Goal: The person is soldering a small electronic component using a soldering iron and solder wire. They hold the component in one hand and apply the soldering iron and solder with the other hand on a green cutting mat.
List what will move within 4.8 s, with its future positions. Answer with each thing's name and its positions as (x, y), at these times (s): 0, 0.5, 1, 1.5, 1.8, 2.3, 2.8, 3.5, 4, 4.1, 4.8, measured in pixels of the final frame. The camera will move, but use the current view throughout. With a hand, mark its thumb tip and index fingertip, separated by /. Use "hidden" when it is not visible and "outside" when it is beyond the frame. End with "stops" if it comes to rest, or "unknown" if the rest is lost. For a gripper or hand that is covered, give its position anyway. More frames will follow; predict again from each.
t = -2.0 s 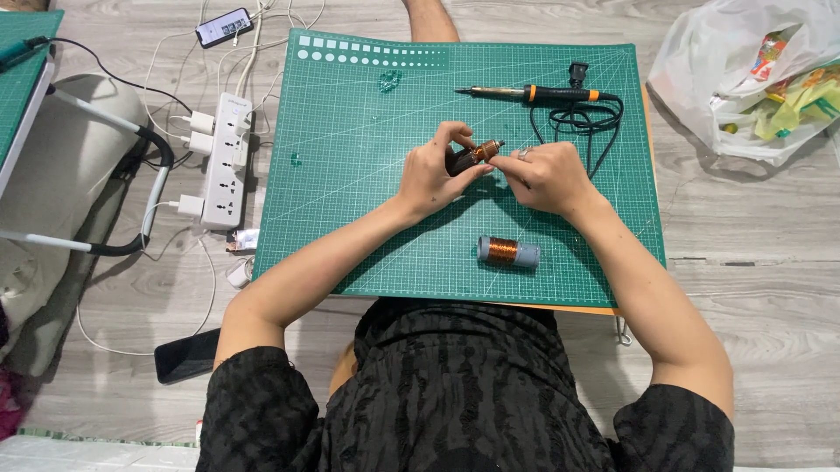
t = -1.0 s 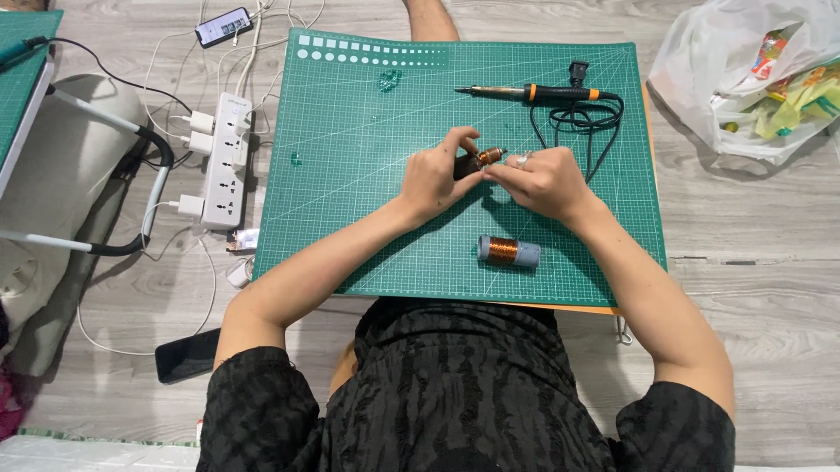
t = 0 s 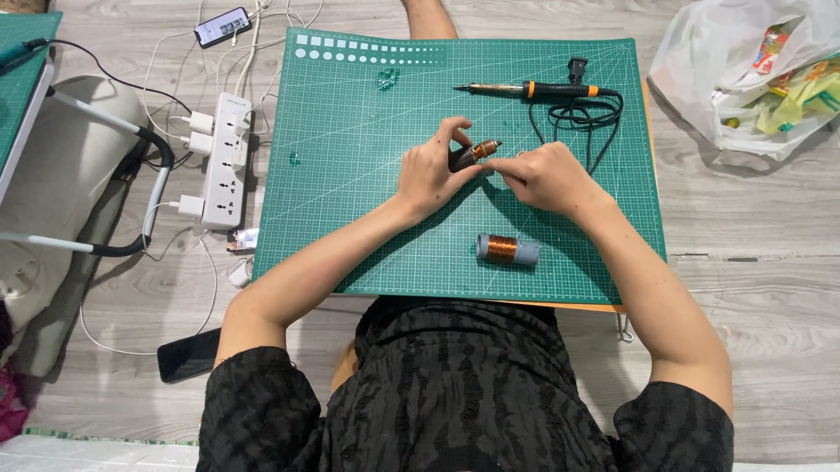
dark rod with copper wire coils: (471, 156) (462, 147) (462, 149) (467, 147) (469, 147) (469, 144) (494, 179) (480, 189) (477, 173) (479, 170) (484, 148)
left hand: (480, 165)/(467, 126) (478, 152)/(454, 119) (475, 156)/(456, 122) (476, 153)/(464, 127) (478, 154)/(472, 132) (483, 153)/(478, 130) (497, 187)/(498, 169) (488, 198)/(486, 176) (483, 181)/(480, 158) (483, 176)/(482, 154) (485, 159)/(488, 133)
right hand: (507, 162)/(491, 165) (511, 152)/(484, 152) (514, 152)/(483, 154) (514, 152)/(483, 153) (513, 153)/(482, 154) (498, 158)/(483, 151) (508, 167)/(506, 164) (501, 162)/(507, 164) (499, 160)/(507, 165) (499, 159)/(506, 164) (520, 146)/(508, 144)

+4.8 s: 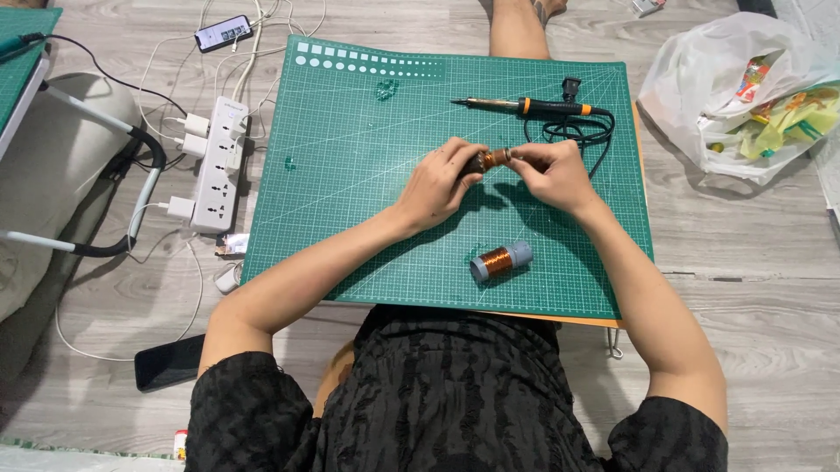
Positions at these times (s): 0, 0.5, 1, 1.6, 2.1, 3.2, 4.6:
dark rod with copper wire coils: (480, 163) (484, 183) (475, 155) (494, 183) (497, 194) (482, 161) (490, 177)
left hand: (482, 173)/(485, 148) (488, 195)/(492, 165) (474, 164)/(479, 143) (491, 190)/(503, 169) (490, 201)/(503, 182) (479, 171)/(483, 152) (488, 185)/(497, 165)
right hand: (515, 162)/(504, 160) (501, 174)/(504, 175) (501, 169)/(492, 171) (512, 171)/(507, 168) (509, 163)/(512, 164) (499, 170)/(499, 172) (521, 177)/(511, 180)

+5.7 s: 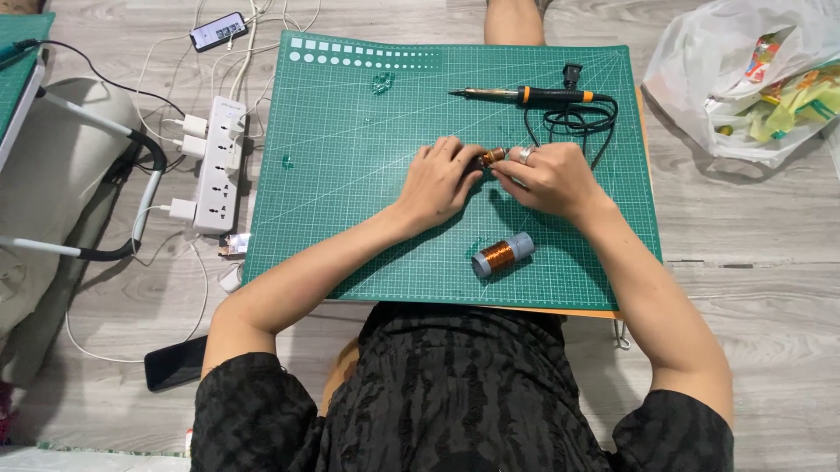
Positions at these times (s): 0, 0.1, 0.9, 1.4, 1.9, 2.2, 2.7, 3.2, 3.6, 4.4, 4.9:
dark rod with copper wire coils: (484, 160) (480, 155) (495, 177) (500, 189) (498, 189) (490, 182) (483, 179) (482, 158) (472, 149) (499, 175) (492, 183)
left hand: (482, 170)/(484, 151) (479, 166)/(481, 146) (492, 187)/(504, 164) (494, 196)/(506, 175) (494, 198)/(503, 175) (492, 194)/(496, 163) (489, 190)/(495, 160) (480, 168)/(485, 154) (476, 157)/(474, 141) (492, 182)/(505, 164) (494, 194)/(502, 163)
right hand: (497, 165)/(506, 168) (500, 163)/(504, 165) (511, 152)/(504, 156) (508, 158)/(513, 159) (507, 158)/(515, 160) (504, 156)/(519, 158) (499, 161)/(520, 169) (501, 157)/(517, 167) (499, 158)/(498, 163) (514, 154)/(513, 154) (503, 160)/(516, 160)

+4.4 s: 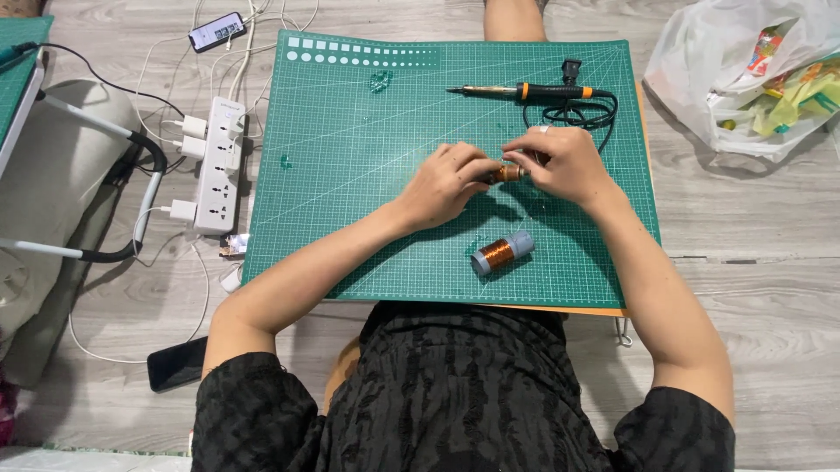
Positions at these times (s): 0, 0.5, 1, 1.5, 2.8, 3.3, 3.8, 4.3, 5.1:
dark rod with copper wire coils: (496, 174) (489, 183) (482, 157) (470, 140) (480, 168) (476, 145) (462, 153) (454, 147) (418, 123)
left hand: (490, 181)/(501, 163) (492, 193)/(499, 161) (481, 168)/(488, 151) (470, 150)/(475, 137) (484, 176)/(496, 150) (469, 151)/(482, 140) (480, 159)/(473, 132) (471, 147)/(471, 137) (437, 119)/(437, 129)
right hand: (511, 153)/(509, 153) (500, 159)/(513, 158) (488, 165)/(496, 165) (505, 151)/(492, 159) (493, 159)/(502, 157) (491, 158)/(492, 160) (497, 155)/(487, 162) (497, 148)/(493, 154) (521, 129)/(521, 130)

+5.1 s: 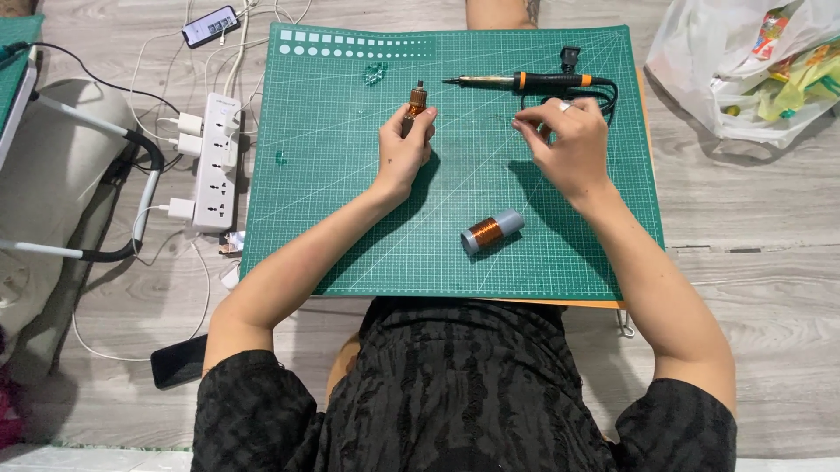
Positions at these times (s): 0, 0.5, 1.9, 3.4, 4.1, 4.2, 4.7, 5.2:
dark rod with copper wire coils: (412, 115) (410, 114) (403, 132) (385, 112) (379, 94) (372, 90) (361, 78) (348, 74)
left hand: (431, 111)/(432, 121) (427, 108)/(425, 124) (395, 96)/(406, 107) (389, 83)/(392, 92) (394, 84)/(399, 87) (388, 81)/(395, 82) (378, 73)/(381, 80) (365, 70)/(369, 77)
right hand: (517, 120)/(517, 121) (525, 113)/(524, 113) (509, 142)/(498, 125) (580, 81)/(581, 100) (683, 77)/(693, 10) (692, 77)/(691, 10) (702, 67)/(675, 103) (651, 59)/(646, 82)

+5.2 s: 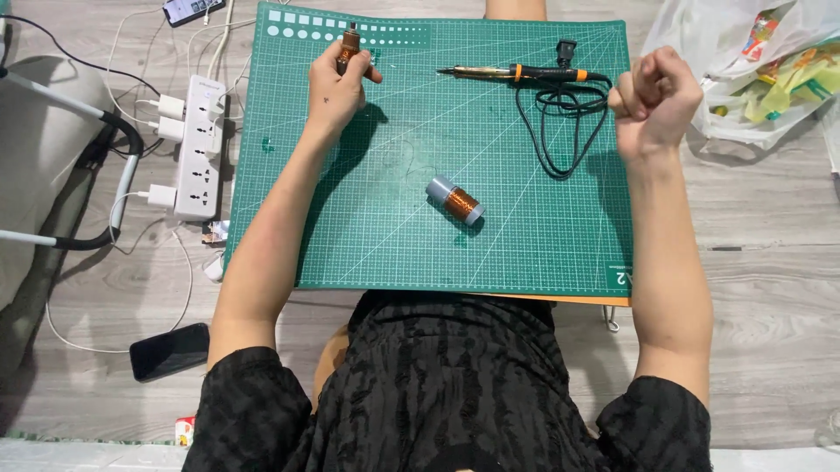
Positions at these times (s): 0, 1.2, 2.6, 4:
left hand: (364, 54)/(368, 62) (367, 59)/(371, 64) (348, 49)/(352, 59) (347, 51)/(353, 59)
right hand: (660, 53)/(654, 77) (599, 69)/(660, 7) (606, 65)/(627, 35) (625, 66)/(662, 31)

